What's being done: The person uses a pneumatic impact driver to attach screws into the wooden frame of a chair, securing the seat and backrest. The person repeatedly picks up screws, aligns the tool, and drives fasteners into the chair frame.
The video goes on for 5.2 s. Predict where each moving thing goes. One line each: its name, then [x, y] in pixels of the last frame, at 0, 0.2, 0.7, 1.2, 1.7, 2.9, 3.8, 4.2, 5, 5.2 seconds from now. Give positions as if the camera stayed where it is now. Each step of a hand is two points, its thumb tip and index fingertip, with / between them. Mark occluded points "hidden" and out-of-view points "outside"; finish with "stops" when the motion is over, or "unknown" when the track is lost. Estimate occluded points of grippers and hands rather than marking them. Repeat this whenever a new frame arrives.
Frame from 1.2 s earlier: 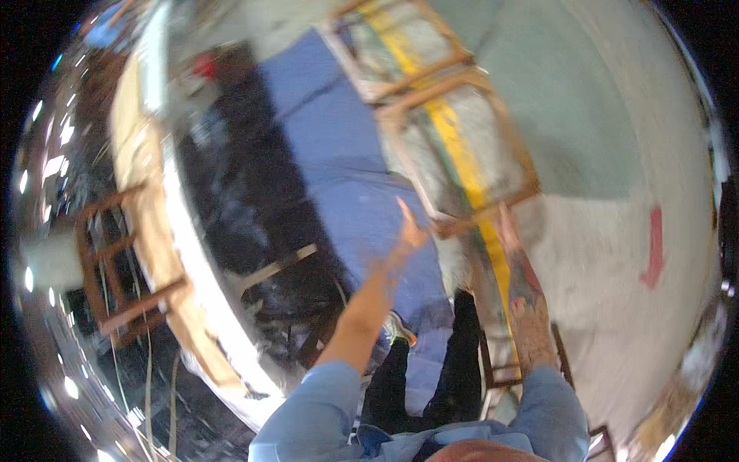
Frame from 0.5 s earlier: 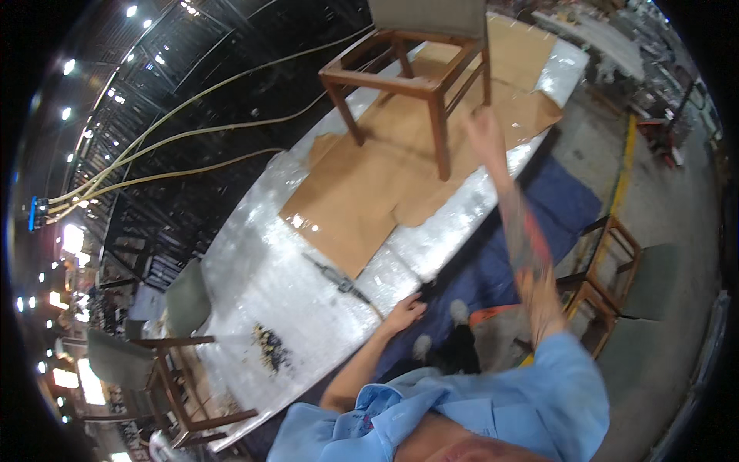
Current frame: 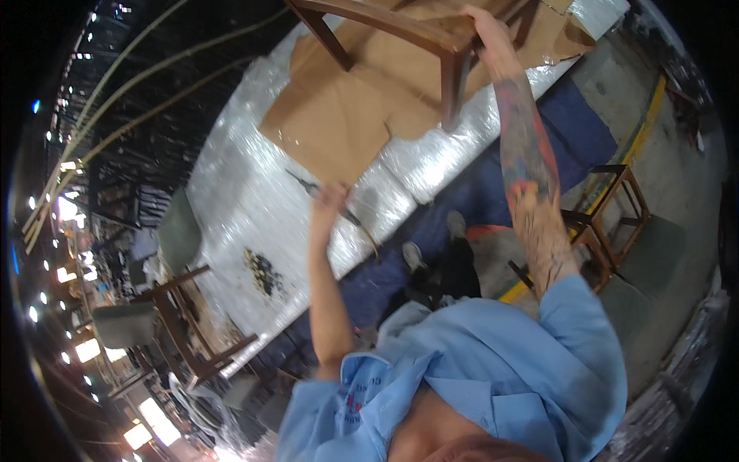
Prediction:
wooden chair frame with grey-green backrest: [410, 23] [447, 61] [491, 97] [240, 283] [223, 288] [228, 281] [194, 298] [180, 305] stops
small brass bracket: hidden hidden hidden hidden hidden [253, 288] [240, 362] [195, 361] [170, 256] [170, 250]
left hand: [339, 188]/[345, 189] [269, 86]/[272, 92] [315, 192]/[291, 149] [183, 363]/[173, 343] [202, 346]/[204, 339] [247, 284]/[249, 280] [241, 362]/[248, 359] [202, 361]/[206, 356] [172, 322]/[174, 310] [168, 323]/[169, 310]
right hand: [462, 17]/[462, 23] [500, 101]/[494, 96] [525, 212]/[520, 196] [293, 275]/[300, 275] [215, 264]/[222, 262] [224, 270]/[234, 261] [209, 321]/[202, 310] [198, 362]/[198, 357] [172, 247]/[174, 242] [173, 241]/[177, 237]

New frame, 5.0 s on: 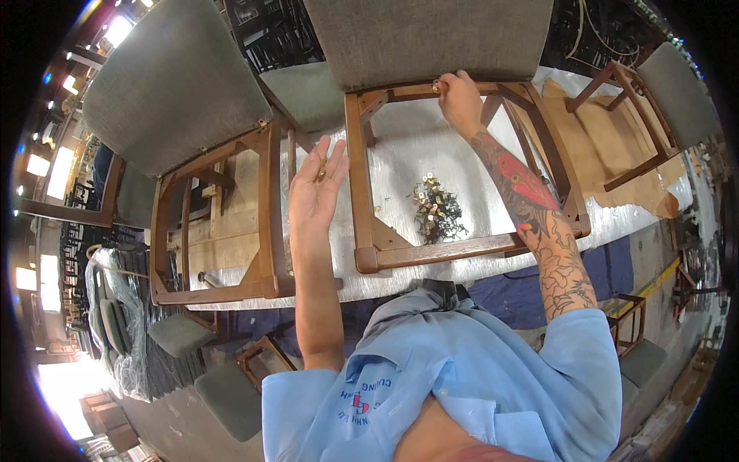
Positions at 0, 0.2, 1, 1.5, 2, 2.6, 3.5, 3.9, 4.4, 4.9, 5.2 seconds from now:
small brass bracket: [436, 85] [452, 82] [451, 80] [451, 80] [451, 80] [451, 80] [451, 80] [451, 80] hidden hidden hidden
small brass bracket: [320, 173] [330, 160] [392, 134] [523, 86] [521, 83] [520, 79] [526, 81] hidden hidden hidden hidden
small brass bracket: [319, 179] [327, 168] [375, 161] [347, 125] [333, 109] [344, 85] [352, 87] stops
left hand: [313, 155]/[323, 144] [317, 147]/[329, 134] [379, 143]/[390, 129] [341, 125]/[340, 113] [329, 114]/[332, 108] [337, 88]/[339, 89] [348, 88]/[357, 99] [319, 189]/[340, 185] [444, 271]/[440, 266] [457, 240]/[470, 218] [455, 235]/[457, 229]
right hand: [442, 82]/[445, 83] [456, 81]/[459, 84] [408, 137]/[407, 133] [532, 94]/[532, 94] [523, 88]/[524, 84] [520, 81]/[525, 80] [531, 83]/[533, 87] [524, 81]/[533, 93] [539, 120]/[533, 124] [546, 212]/[559, 203] [547, 217]/[561, 205]

